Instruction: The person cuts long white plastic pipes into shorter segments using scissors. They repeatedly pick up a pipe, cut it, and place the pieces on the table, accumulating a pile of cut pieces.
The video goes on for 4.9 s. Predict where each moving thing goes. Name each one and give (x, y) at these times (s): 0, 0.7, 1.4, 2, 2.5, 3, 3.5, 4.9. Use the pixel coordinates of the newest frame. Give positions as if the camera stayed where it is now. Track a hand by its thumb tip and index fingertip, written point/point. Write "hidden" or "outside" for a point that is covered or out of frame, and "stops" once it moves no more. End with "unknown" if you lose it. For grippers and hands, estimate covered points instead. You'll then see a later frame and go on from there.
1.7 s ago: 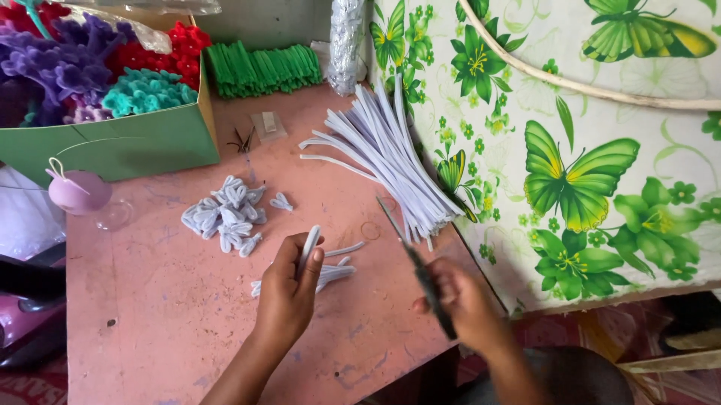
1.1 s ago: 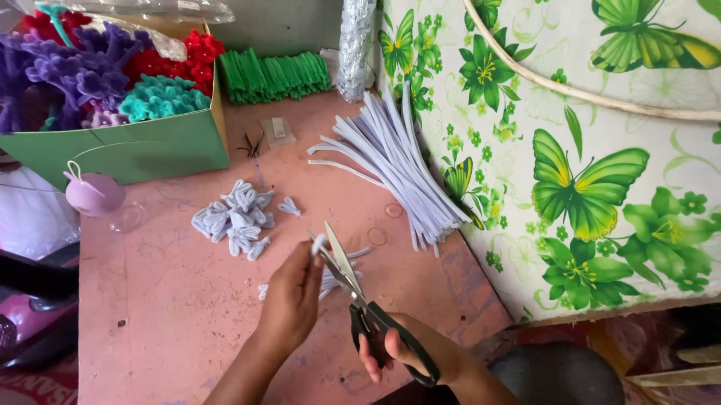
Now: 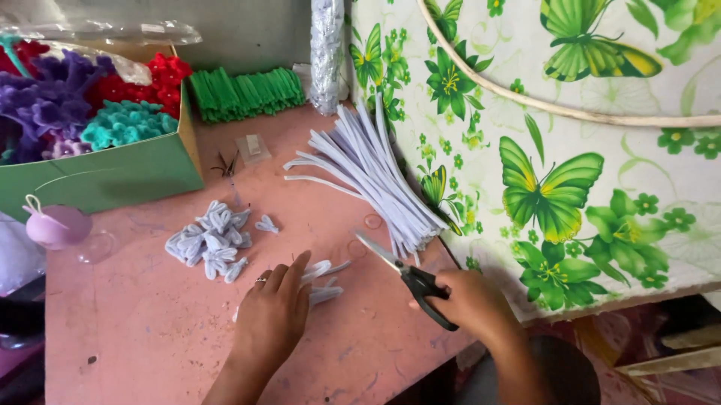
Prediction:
long white pipe cleaner: hidden hidden (263, 260) (333, 279) (364, 309) (359, 314) (375, 305) (351, 275)
left hand: (307, 286)/(305, 253) (332, 293)/(334, 277) (282, 267)/(288, 260) (228, 251)/(232, 241) (336, 292)/(337, 280) (341, 298)/(342, 286) (315, 283)/(319, 278) (297, 270)/(306, 274)
right hand: (412, 304)/(447, 304) (438, 221)/(437, 214) (376, 306)/(375, 307) (432, 287)/(427, 277) (376, 287)/(369, 280) (353, 291)/(346, 290) (392, 268)/(383, 260) (398, 287)/(403, 272)

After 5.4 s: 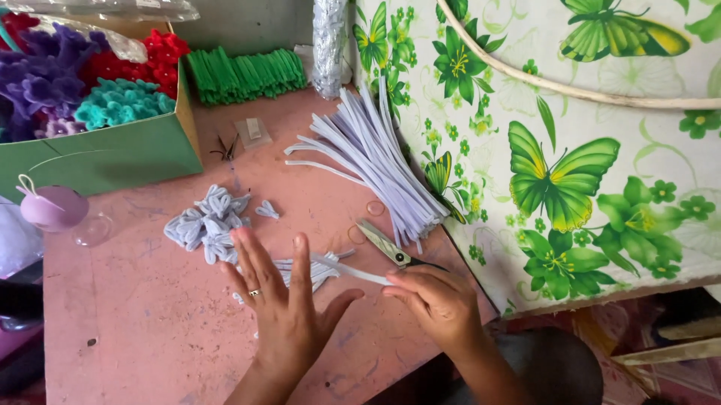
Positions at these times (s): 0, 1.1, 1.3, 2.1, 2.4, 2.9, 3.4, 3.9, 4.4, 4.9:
black-handled scissors: (406, 263) (416, 266) (422, 274) (356, 289) (354, 283) (422, 263) stops
long white pipe cleaner: (363, 275) (291, 242) (284, 238) (338, 265) (331, 260) (322, 236) hidden hidden hidden hidden
left hand: (362, 291)/(303, 238) (295, 255)/(306, 235) (283, 253)/(300, 235) (330, 283)/(339, 273) (323, 277)/(333, 251) (312, 246)/(324, 224) (355, 283)/(355, 282) (355, 288)/(354, 289) (343, 282)/(346, 276) (330, 273)/(333, 260)
right hand: (383, 291)/(390, 277) (441, 293)/(441, 284) (415, 304)/(424, 277) (391, 315)/(336, 329) (375, 320)/(353, 337) (412, 294)/(447, 295) (386, 264)/(380, 255) (375, 259)/(373, 268) (405, 239)/(403, 235) (397, 247)/(391, 237)

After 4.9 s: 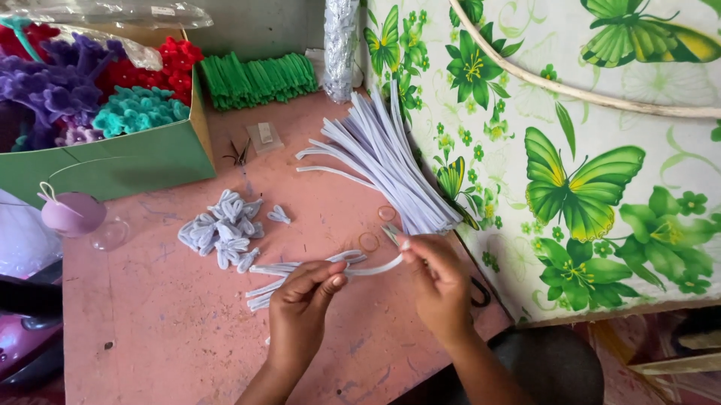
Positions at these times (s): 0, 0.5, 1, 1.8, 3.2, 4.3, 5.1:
short white pipe cleaner piece: (375, 270) (364, 293) (355, 273) (269, 221) (265, 228) stops
short white pipe cleaner piece: hidden hidden hidden hidden (385, 261) (354, 281) (344, 265)
left hand: (341, 278)/(344, 265) (349, 284)/(351, 273) (326, 267)/(331, 265) (255, 236)/(251, 229) (354, 281)/(353, 273) (340, 281)/(339, 268) (316, 265)/(321, 267)
right hand: (409, 253)/(403, 243) (364, 282)/(359, 281) (359, 286)/(366, 264) (372, 260)/(357, 252) (416, 247)/(415, 246) (356, 274)/(349, 272) (363, 268)/(364, 261)

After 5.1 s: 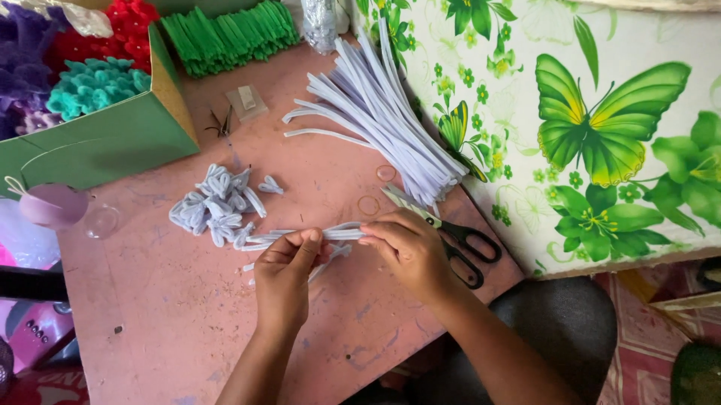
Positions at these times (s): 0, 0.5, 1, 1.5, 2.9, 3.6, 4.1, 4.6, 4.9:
short white pipe cleaner piece: (341, 233) (251, 209) (237, 213) stops
short white pipe cleaner piece: hidden hidden (354, 222) (353, 226) (343, 242) (334, 233) (325, 227) (233, 181) (233, 181)
left hand: (314, 235)/(320, 236) (255, 212)/(245, 211) (340, 237)/(336, 229) (308, 228)/(313, 232) (340, 242)/(336, 237) (311, 229)/(314, 225) (295, 223)/(296, 224) (348, 252)/(346, 246) (341, 248)/(339, 244)
right hand: (361, 234)/(361, 227) (356, 219)/(353, 212) (376, 210)/(365, 209) (393, 213)/(394, 218) (351, 239)/(342, 233) (345, 241)/(345, 225) (353, 240)/(354, 218) (363, 241)/(358, 236) (381, 224)/(377, 221)

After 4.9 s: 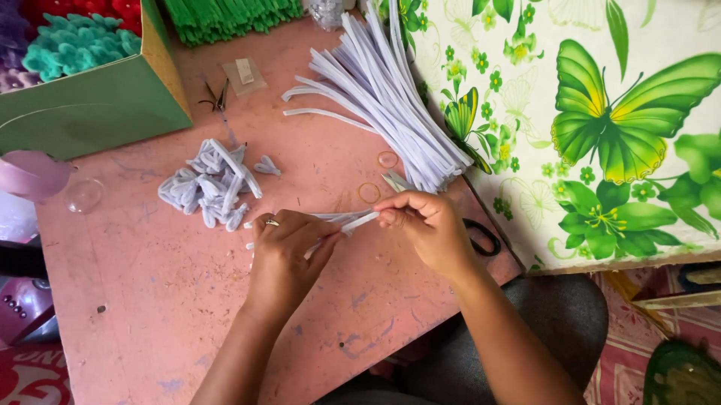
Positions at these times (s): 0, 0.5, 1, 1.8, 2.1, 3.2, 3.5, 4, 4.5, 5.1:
short white pipe cleaner piece: (358, 222) (358, 221) (360, 211) (354, 239) (353, 239) (269, 183) (236, 183) stops
short white pipe cleaner piece: hidden hidden hidden hidden hidden hidden hidden (357, 220) (358, 219) (369, 209)
left hand: (339, 233)/(337, 229) (345, 232)/(344, 231) (321, 221)/(323, 206) (340, 227)/(340, 221) (340, 227)/(340, 220) (250, 194)/(245, 194) (339, 230)/(328, 215) (338, 230)/(339, 228) (341, 230)/(341, 231) (328, 229)/(326, 216)
right hand: (382, 211)/(378, 208) (379, 210)/(374, 197) (402, 190)/(396, 181) (348, 224)/(344, 224) (347, 225)/(342, 223) (354, 215)/(348, 208) (356, 217)/(350, 215) (372, 216)/(367, 202) (374, 207)/(369, 201) (412, 183)/(406, 174)

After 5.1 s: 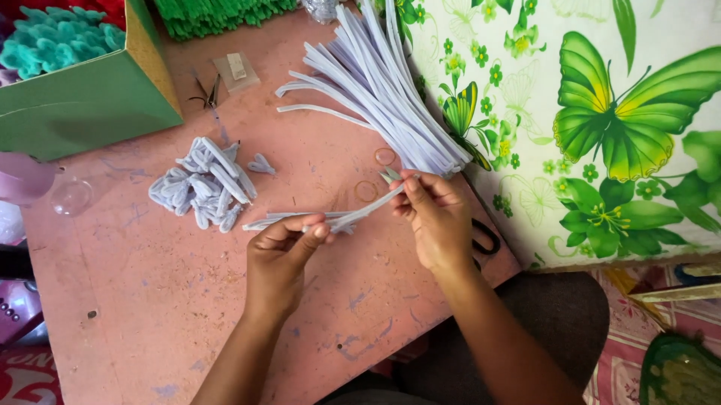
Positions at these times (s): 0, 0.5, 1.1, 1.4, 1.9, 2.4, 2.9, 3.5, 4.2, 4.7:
short white pipe cleaner piece: (367, 208) (340, 228) (337, 220) (336, 217) (295, 195) (263, 187) stops
short white pipe cleaner piece: hidden hidden hidden hidden hidden (348, 227) (354, 230) (364, 208) (343, 223) (347, 236)
left hand: (326, 228)/(323, 215) (339, 229)/(336, 219) (313, 217)/(317, 209) (306, 215)/(311, 209) (271, 201)/(272, 200) (346, 238)/(339, 228) (338, 233)/(338, 231) (335, 234)/(327, 222) (333, 226)/(336, 218) (338, 229)/(335, 222)
right hand: (410, 181)/(404, 172) (345, 226)/(338, 224) (351, 220)/(348, 210) (351, 221)/(352, 206) (364, 207)/(360, 189) (358, 218)/(352, 214) (364, 228)/(364, 224) (405, 184)/(399, 173) (349, 223)/(339, 218) (343, 227)/(335, 224)

